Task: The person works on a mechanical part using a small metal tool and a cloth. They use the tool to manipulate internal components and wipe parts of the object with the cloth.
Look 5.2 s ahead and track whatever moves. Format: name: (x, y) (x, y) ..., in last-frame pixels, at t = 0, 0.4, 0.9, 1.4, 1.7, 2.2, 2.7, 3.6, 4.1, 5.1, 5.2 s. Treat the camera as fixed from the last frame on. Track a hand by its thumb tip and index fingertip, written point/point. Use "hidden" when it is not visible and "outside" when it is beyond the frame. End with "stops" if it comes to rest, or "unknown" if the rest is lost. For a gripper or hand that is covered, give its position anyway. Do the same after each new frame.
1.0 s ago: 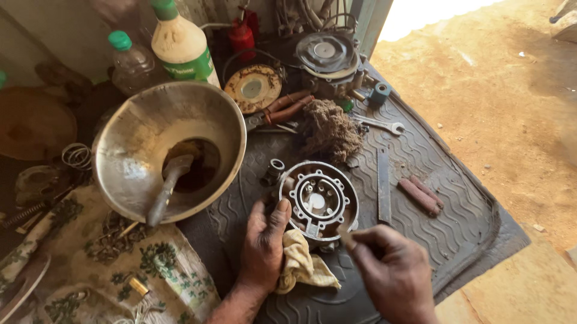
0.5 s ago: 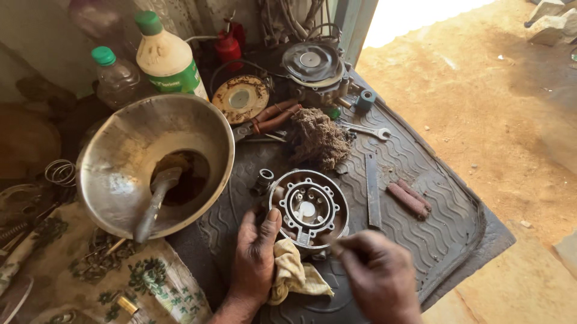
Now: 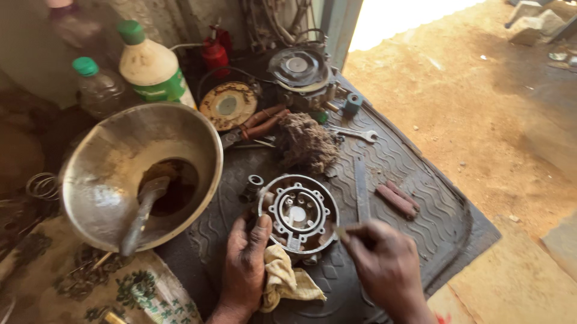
round metal housing: (298, 214) (297, 214) (297, 212) (289, 225) (291, 227) (290, 227) (288, 224) (290, 227) (290, 228) (290, 223) (290, 221)
pale yellow cloth: (284, 278) (284, 279) (288, 279) (245, 276) (246, 279) (245, 277) (245, 275) (248, 278) (248, 279) (251, 276) (249, 273)
small flat scraper blade: (342, 234) (344, 232) (346, 223) (358, 217) (350, 208) (313, 191) (316, 193) (330, 221) (327, 248) (328, 250) (313, 261)
left hand: (261, 218)/(270, 206) (260, 216)/(271, 209) (278, 227)/(265, 205) (262, 210)/(261, 198) (261, 211)/(257, 203) (263, 210)/(261, 203) (261, 208)/(265, 202) (261, 213)/(265, 208) (258, 211)/(261, 206) (260, 209)/(251, 199) (260, 210)/(256, 201)
right hand: (344, 235)/(344, 231) (346, 234)/(349, 232) (346, 227)/(357, 213) (367, 227)/(362, 214) (360, 209)/(352, 201) (317, 189)/(319, 186) (321, 191)/(323, 191) (337, 222)/(338, 221) (330, 246)/(333, 245) (332, 256)/(338, 256) (321, 262)/(318, 256)

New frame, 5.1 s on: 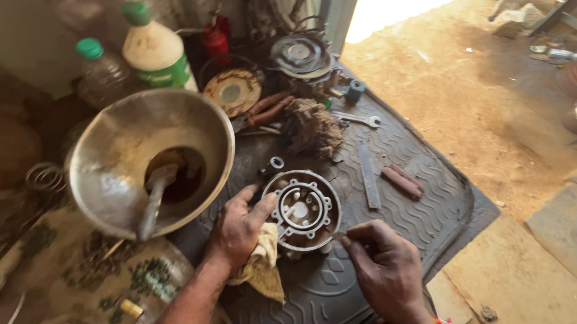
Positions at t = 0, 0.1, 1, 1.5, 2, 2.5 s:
round metal housing: (300, 210) (300, 208) (300, 217) (300, 226) stops
pale yellow cloth: (261, 262) (260, 259) (268, 277) (245, 247) (253, 241) (250, 238)
small flat scraper blade: (338, 236) (326, 245) (346, 219) (364, 220) (339, 194) (343, 203)
left hand: (272, 195)/(259, 187) (272, 195)/(264, 189) (266, 226)/(261, 212) (270, 186)/(273, 205) (284, 183)/(282, 202) (281, 185)/(281, 201)
right hand: (342, 241)/(348, 241) (334, 246)/(330, 241) (351, 203)/(343, 206) (376, 220)/(366, 218) (343, 191)/(343, 188) (348, 199)/(351, 194)

